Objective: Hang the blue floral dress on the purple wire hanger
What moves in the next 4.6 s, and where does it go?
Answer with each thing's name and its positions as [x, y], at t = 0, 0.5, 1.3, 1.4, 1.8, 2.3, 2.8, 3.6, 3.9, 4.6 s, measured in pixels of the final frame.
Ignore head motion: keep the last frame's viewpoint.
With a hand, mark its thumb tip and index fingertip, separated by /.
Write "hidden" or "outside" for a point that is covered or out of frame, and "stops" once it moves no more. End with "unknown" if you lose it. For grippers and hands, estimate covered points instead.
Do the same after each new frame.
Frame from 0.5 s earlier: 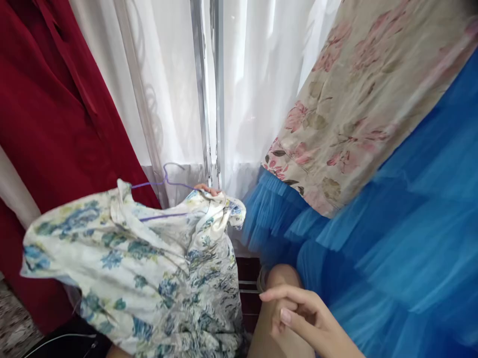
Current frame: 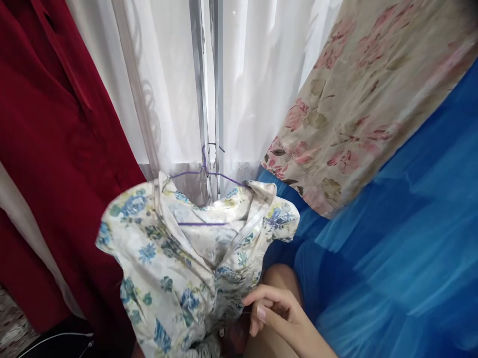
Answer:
blue floral dress: hidden [197, 273] [198, 271] [198, 270] [199, 266] [210, 252] [202, 248] [198, 244] [198, 238] [212, 280]
right hand: [253, 309]/[241, 310] [219, 290]/[218, 284] [215, 272]/[218, 278] [214, 272]/[217, 279] [221, 282]/[224, 294] [207, 285]/[212, 302] [203, 203]/[205, 215] [203, 214]/[208, 221] [204, 231]/[208, 238] [223, 265]/[228, 273]

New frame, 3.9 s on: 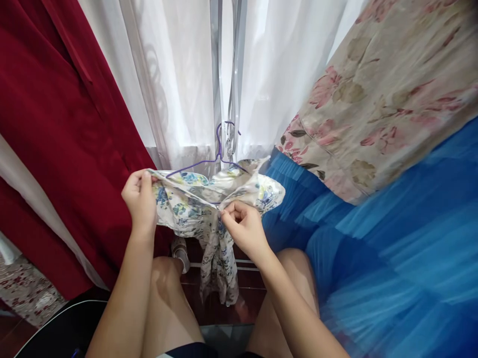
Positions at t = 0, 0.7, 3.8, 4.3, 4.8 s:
blue floral dress: [215, 221] [229, 261] [222, 226] [222, 230] [231, 230]
left hand: [150, 174]/[153, 175] [223, 226]/[226, 231] [176, 160]/[184, 165] [182, 163]/[179, 171] [181, 176]/[184, 191]
right hand: [221, 214]/[226, 220] [239, 247]/[243, 256] unknown

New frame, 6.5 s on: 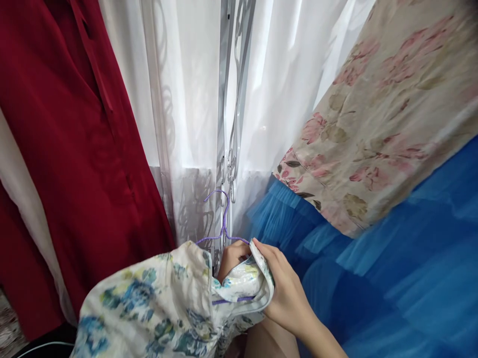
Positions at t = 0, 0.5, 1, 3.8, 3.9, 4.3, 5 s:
blue floral dress: [176, 308] [217, 251] [220, 265] [229, 272] [228, 270] [247, 260] [244, 261]
purple wire hanger: [223, 244] [249, 184] [239, 196] stops
left hand: [263, 257]/[260, 259] [180, 271]/[194, 265] [203, 292]/[200, 286] [212, 339]/[204, 310] unknown
right hand: [256, 284]/[254, 243] [277, 226]/[282, 187] [273, 240]/[270, 197] [249, 284]/[250, 308] [251, 288]/[252, 311] [240, 300]/[241, 325] [245, 297]/[240, 320]

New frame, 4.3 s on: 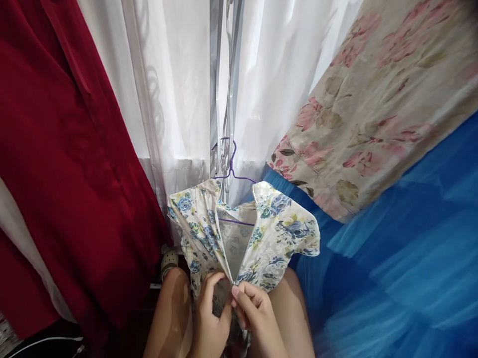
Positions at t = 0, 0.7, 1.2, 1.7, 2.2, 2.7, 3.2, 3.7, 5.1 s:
blue floral dress: [240, 249] [238, 250] [229, 248] [228, 246] [231, 248] [230, 245] [224, 242] [251, 248] [241, 322]
left hand: [223, 293]/[221, 281] [233, 289]/[232, 305] [237, 302]/[239, 311] [235, 307]/[246, 307] [225, 217]/[231, 209] [235, 220]/[234, 226] [165, 180]/[167, 189] [198, 228]/[199, 232] [215, 328]/[217, 309]
right hand: [234, 287]/[236, 311] [239, 284]/[234, 306] [237, 218]/[234, 234] [245, 203]/[236, 214] [243, 218]/[236, 232] [242, 214]/[238, 229] [241, 236]/[242, 255] [265, 248]/[260, 261] [248, 287]/[241, 287]

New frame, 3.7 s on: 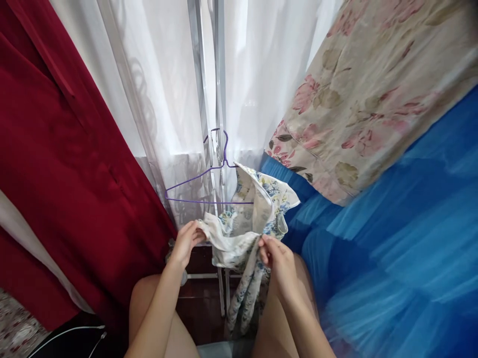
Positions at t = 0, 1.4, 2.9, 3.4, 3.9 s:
blue floral dress: [250, 237] [243, 306] [231, 240] [248, 241] [233, 247]
left hand: [198, 221]/[200, 225] [220, 312]/[222, 295] [189, 188]/[195, 189] [191, 178]/[185, 189] [175, 191]/[174, 196]
right hand: [264, 237]/[260, 249] [247, 274]/[241, 274] [276, 188]/[280, 175] unknown

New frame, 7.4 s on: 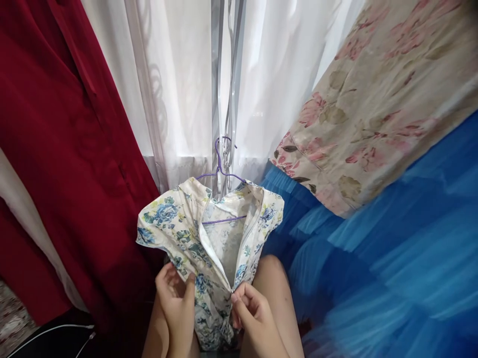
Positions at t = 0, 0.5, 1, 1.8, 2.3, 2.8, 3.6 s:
blue floral dress: [211, 254] [213, 245] [216, 251] [216, 252] [211, 239] [229, 238] [250, 312]
left hand: [194, 275]/[177, 265] [226, 302]/[229, 301] [216, 300]/[216, 304] [204, 223]/[206, 203] [187, 190]/[188, 192] [163, 221]/[170, 232] [247, 299]/[252, 289]
right hand: [232, 292]/[235, 309] [226, 296]/[229, 313] [219, 210]/[218, 219] [223, 212]/[225, 221] [217, 220]/[221, 228] [229, 254]/[233, 264] unknown

